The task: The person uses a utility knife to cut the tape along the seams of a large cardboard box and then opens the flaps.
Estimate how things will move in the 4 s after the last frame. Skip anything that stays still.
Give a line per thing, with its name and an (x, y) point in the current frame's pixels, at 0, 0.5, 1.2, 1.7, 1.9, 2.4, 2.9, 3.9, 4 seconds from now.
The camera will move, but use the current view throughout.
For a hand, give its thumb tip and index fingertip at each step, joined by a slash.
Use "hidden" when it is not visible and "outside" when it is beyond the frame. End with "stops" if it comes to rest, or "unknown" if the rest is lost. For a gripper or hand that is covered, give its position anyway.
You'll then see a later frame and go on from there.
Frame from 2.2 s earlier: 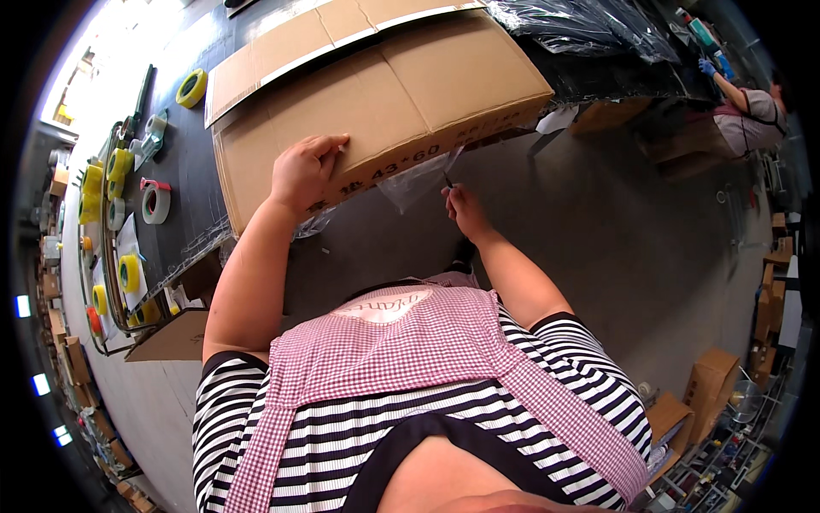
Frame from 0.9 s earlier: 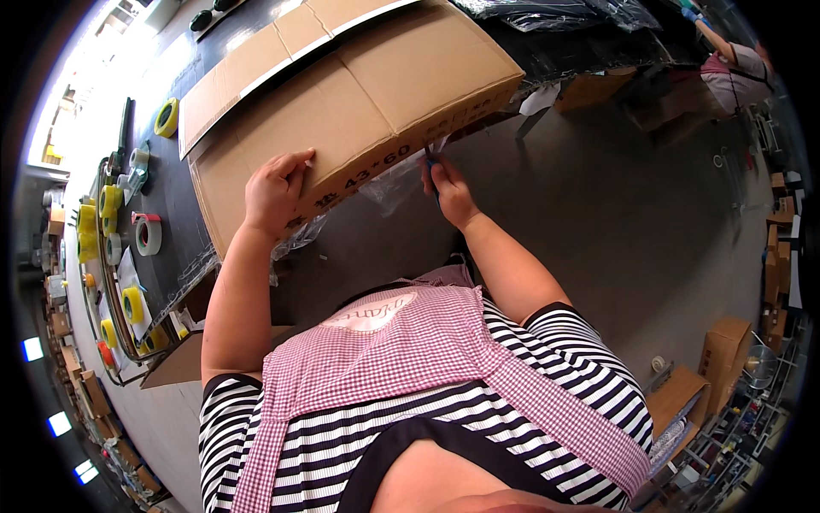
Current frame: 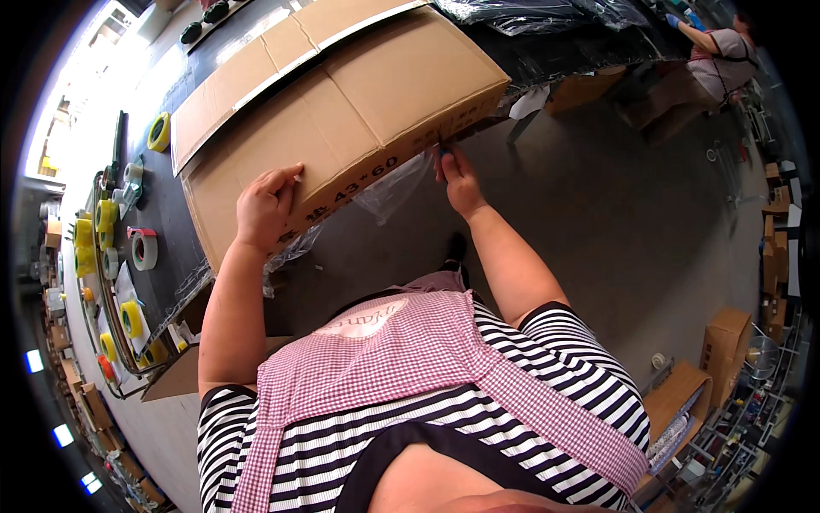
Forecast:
blue utility knife: (443, 150) (460, 148) (474, 138) (470, 135) (468, 166) (478, 138) (495, 134) (350, 258) (338, 265)
left hand: (289, 183)/(299, 169) (286, 187)/(297, 170) (286, 184)/(296, 170) (285, 186)/(295, 171) (283, 186)/(295, 170) (284, 187)/(296, 171) (283, 185)/(294, 171) (241, 187)/(248, 178) (221, 196)/(228, 188)
right hand: (447, 154)/(434, 156) (463, 152)/(447, 151) (477, 141)/(463, 141) (472, 141)/(458, 140) (468, 160)/(458, 165) (477, 141)/(465, 145) (499, 133)/(482, 133) (348, 269)/(344, 245) (337, 282)/(333, 257)

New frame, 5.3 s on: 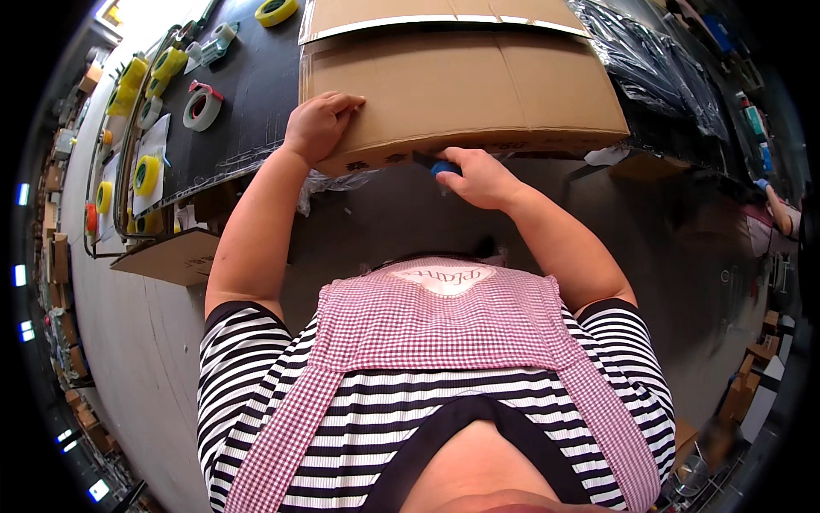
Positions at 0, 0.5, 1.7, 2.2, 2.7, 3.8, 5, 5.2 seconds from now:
blue utility knife: (441, 167) (514, 161) (585, 192) (366, 190) (399, 182) (537, 170) (542, 200) (529, 200)
bunch of cardboard scraps: hidden (331, 118) hidden hidden hidden hidden hidden (297, 111)
left hand: (351, 108)/(359, 102) (344, 109)/(353, 103) (344, 110)/(352, 104) (350, 106)/(358, 101) (350, 107)/(357, 102) (336, 109)/(346, 102) (333, 107)/(340, 99) (317, 102)/(319, 93)
right hand: (439, 176)/(440, 161) (513, 169)/(511, 158) (578, 189)/(576, 181) (364, 201)/(360, 182) (396, 193)/(395, 176) (533, 178)/(532, 164) (532, 207)/(533, 188) (520, 209)/(516, 186)

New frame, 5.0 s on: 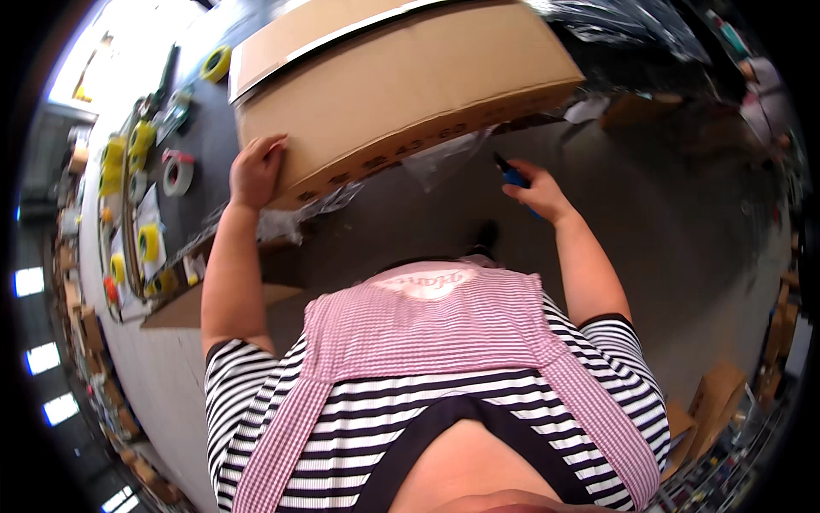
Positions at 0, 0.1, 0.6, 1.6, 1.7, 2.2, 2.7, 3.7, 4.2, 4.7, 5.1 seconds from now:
blue utility knife: (514, 177) (491, 181) (352, 183) (357, 202) (357, 203) (371, 124) (365, 131) (385, 159) (391, 192) (410, 112) (406, 113)
bunch of cardboard scraps: hidden (242, 163) (308, 257) hidden hidden hidden (348, 240) hidden hidden hidden hidden
left hand: (276, 147)/(280, 138) (256, 150)/(257, 141) (286, 226)/(295, 217) (286, 197)/(283, 181) (286, 197)/(282, 181) (319, 192)/(317, 188) (341, 235)/(335, 234) (312, 186)/(309, 167) (310, 185)/(308, 166) (355, 175)/(353, 175) (353, 180)/(350, 178)
right hand: (503, 187)/(502, 167) (483, 194)/(476, 170) (354, 193)/(351, 175) (357, 203)/(352, 192) (360, 207)/(354, 196) (347, 103)/(343, 114) (342, 116)/(338, 124) (384, 168)/(386, 163) (394, 197)/(381, 189) (387, 89)/(376, 98) (381, 91)/(374, 101)

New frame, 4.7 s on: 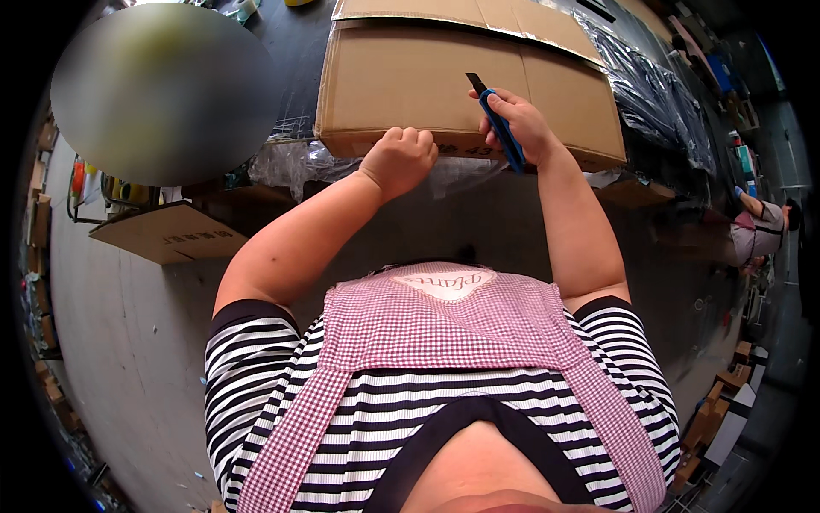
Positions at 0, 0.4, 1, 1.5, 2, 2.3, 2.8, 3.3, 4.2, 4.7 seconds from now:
blue utility knife: (497, 123) (491, 122) (485, 122) (481, 119) (481, 121) (483, 119) (486, 160) (484, 152) (476, 188) (517, 125)
left hand: (419, 155)/(417, 153) (412, 158)/(409, 155) (407, 154)/(410, 147) (398, 148)/(396, 149) (394, 163)/(393, 161) (396, 196)/(402, 197) (382, 175)/(391, 202) (423, 136)/(432, 119) (426, 136)/(433, 122) (449, 152)/(448, 148)
right hand: (490, 95)/(471, 97) (483, 94)/(466, 99) (478, 93)/(460, 102) (477, 89)/(458, 100) (477, 89)/(459, 105) (480, 90)/(463, 106) (487, 166)/(476, 158) (485, 156)/(475, 156) (479, 193)/(464, 190) (520, 96)/(498, 96)

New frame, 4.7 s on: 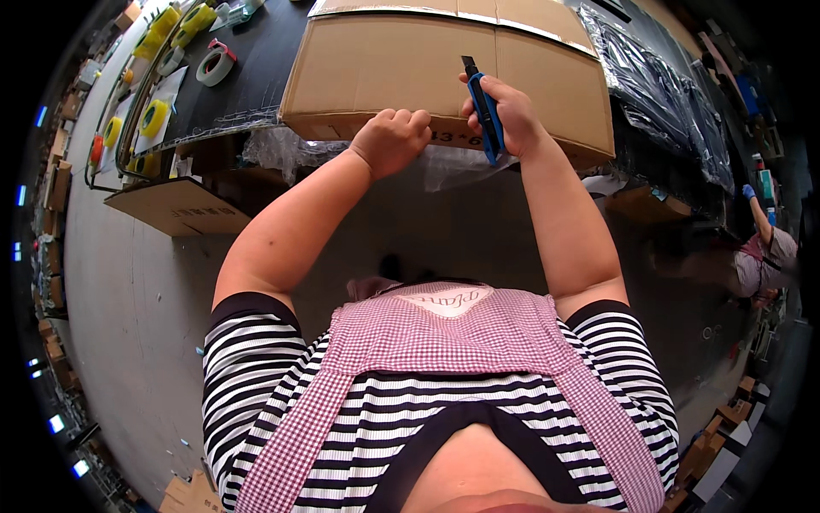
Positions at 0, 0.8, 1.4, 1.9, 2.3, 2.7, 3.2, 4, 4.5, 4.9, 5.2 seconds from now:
blue utility knife: (484, 110) (472, 110) (469, 110) (469, 110) (468, 157) (464, 148) (461, 143) (504, 118) stops
bunch of cardboard scraps: hidden hidden hidden (409, 198) (384, 209) (380, 153) hidden hidden hidden (415, 146) (417, 171)
left hand: (413, 138)/(412, 134) (403, 136)/(409, 128) (396, 144)/(399, 136) (398, 184)/(401, 182) (377, 170)/(385, 198) (387, 118)/(377, 125) (407, 117)/(413, 105) (431, 138)/(429, 134) (417, 141)/(414, 141) (419, 147)/(415, 146) (408, 163)/(415, 163)
right hand: (486, 79)/(464, 81) (476, 78)/(455, 87) (473, 77)/(454, 89) (473, 76)/(452, 91) (464, 153)/(453, 148) (462, 148)/(453, 142) (462, 150)/(459, 142) (497, 85)/(476, 92) stops

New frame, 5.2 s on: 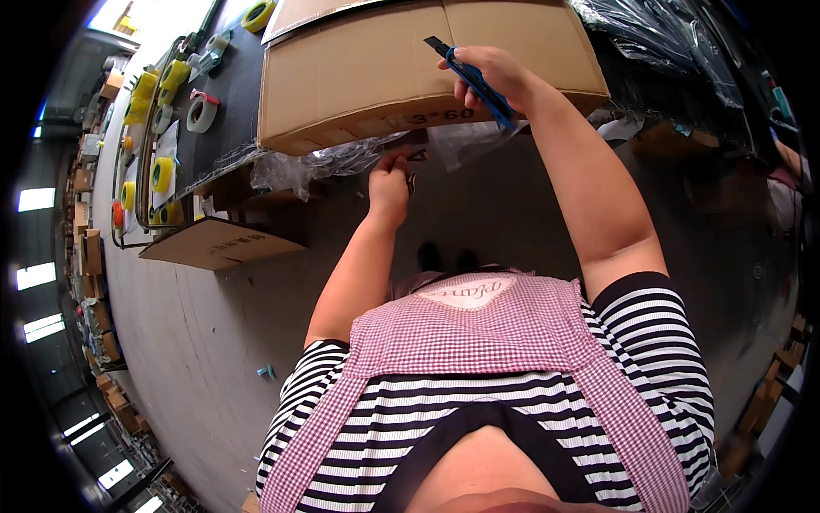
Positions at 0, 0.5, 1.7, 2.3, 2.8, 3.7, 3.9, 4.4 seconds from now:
blue utility knife: (475, 85) (462, 125) (460, 119) (462, 122) (470, 135) (441, 153) (487, 107) (485, 75)
bunch of cardboard scraps: (411, 160) (405, 185) hidden hidden hidden hidden hidden hidden
left hand: (400, 156)/(408, 153) (402, 151)/(398, 166) (388, 112)/(392, 100) (388, 112)/(391, 100) (389, 111)/(391, 101) (389, 112)/(392, 101) (406, 126)/(414, 114) (419, 130)/(413, 131)
right hand: (457, 53)/(441, 68) (462, 128)/(456, 125) (457, 118)/(453, 126) (458, 118)/(450, 121) (458, 119)/(444, 116) (443, 160)/(433, 151) (470, 87)/(450, 92) (478, 42)/(458, 50)

